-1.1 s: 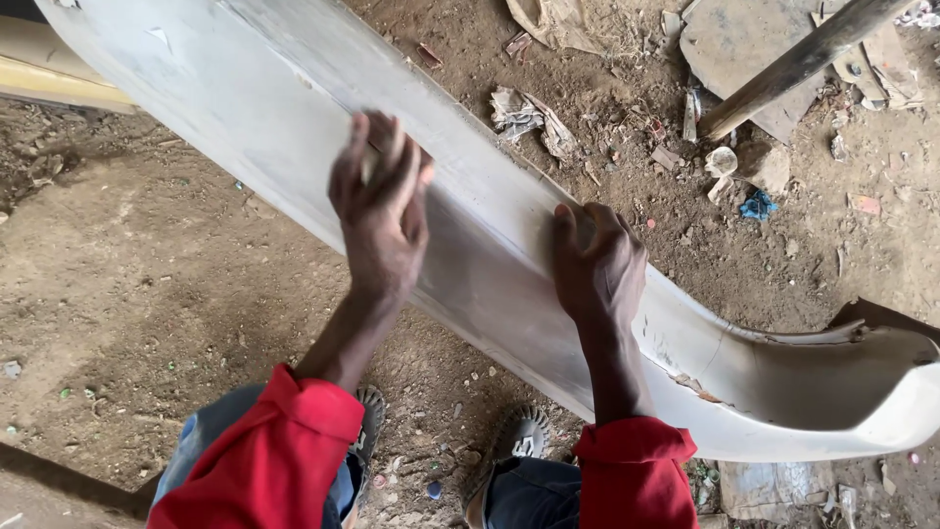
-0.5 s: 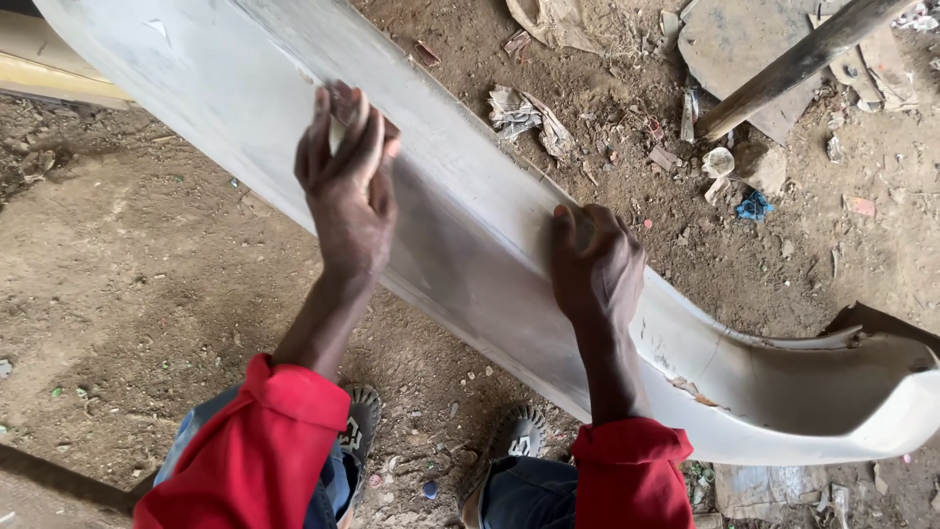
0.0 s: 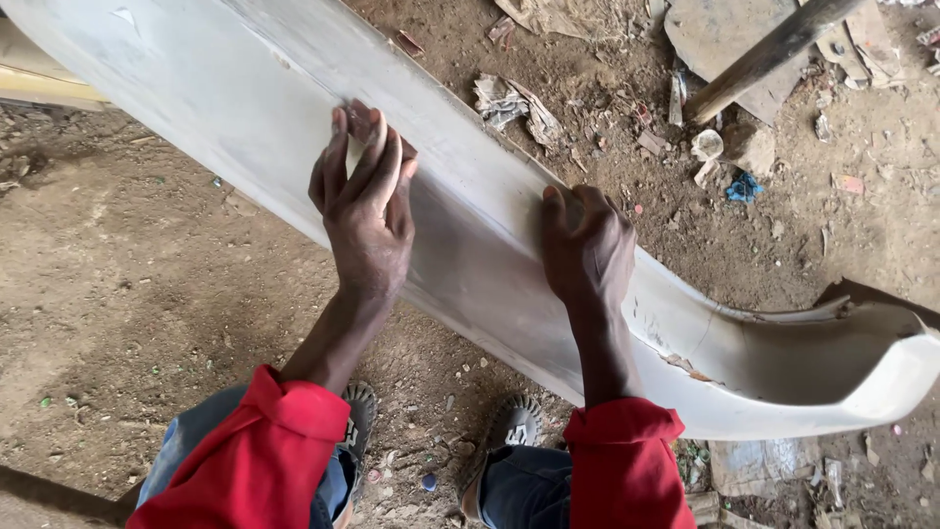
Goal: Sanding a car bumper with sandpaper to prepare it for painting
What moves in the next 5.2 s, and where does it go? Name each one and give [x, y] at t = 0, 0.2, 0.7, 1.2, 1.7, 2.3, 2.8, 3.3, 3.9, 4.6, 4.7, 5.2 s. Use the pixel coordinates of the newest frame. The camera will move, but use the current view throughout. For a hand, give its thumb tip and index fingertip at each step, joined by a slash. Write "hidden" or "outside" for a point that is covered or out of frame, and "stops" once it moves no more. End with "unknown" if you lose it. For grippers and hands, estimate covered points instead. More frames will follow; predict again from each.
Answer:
small reddish-brown sandpaper piece: [373, 132] [438, 184] [455, 194] [457, 192] [455, 192] [455, 189] [488, 207] [438, 170] [338, 97] [371, 146] [373, 148] [382, 145]
left hand: [415, 167]/[402, 138] [466, 219]/[463, 190] [486, 232]/[484, 208] [485, 234]/[484, 208] [493, 230]/[490, 205] [487, 224]/[484, 197] [516, 251]/[516, 225] [464, 209]/[461, 181] [384, 137]/[368, 106] [407, 183]/[395, 144] [416, 182]/[400, 144] [420, 183]/[411, 146]

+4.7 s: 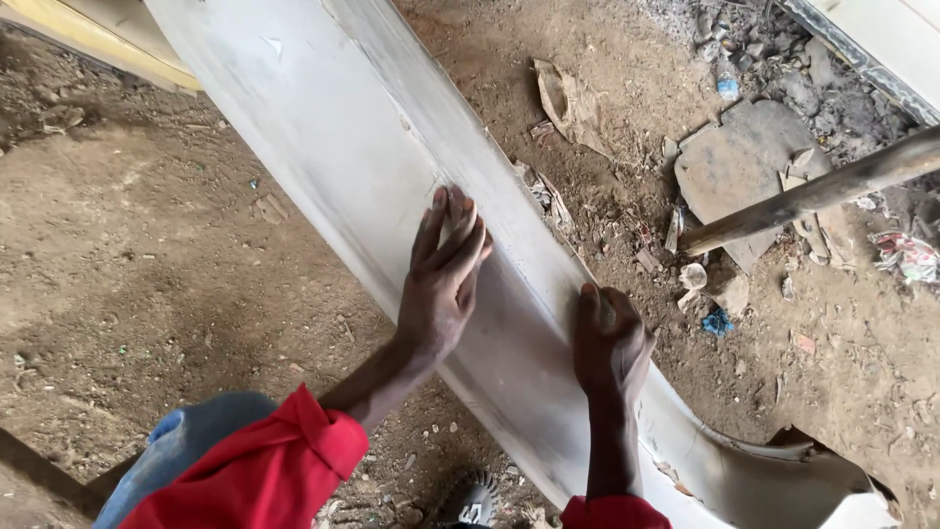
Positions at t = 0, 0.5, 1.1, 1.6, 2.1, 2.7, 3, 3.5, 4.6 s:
small reddish-brown sandpaper piece: [461, 210] [467, 209] [448, 174] [458, 179] [456, 179] [479, 222] [505, 252] [529, 267] hidden
left hand: [486, 247]/[487, 215] [487, 249]/[493, 218] [475, 220]/[475, 187] [482, 231]/[486, 199] [479, 230]/[482, 199] [496, 267]/[505, 234] [513, 297]/[526, 270] [547, 312]/[552, 288] [548, 326]/[562, 262]
right hand: [585, 285]/[595, 289] [583, 284]/[593, 292] [585, 288]/[595, 294] [587, 288]/[598, 293] [587, 286]/[597, 296] [588, 287]/[595, 294] [593, 286]/[596, 295] [590, 285]/[599, 291] [543, 285]/[556, 270]

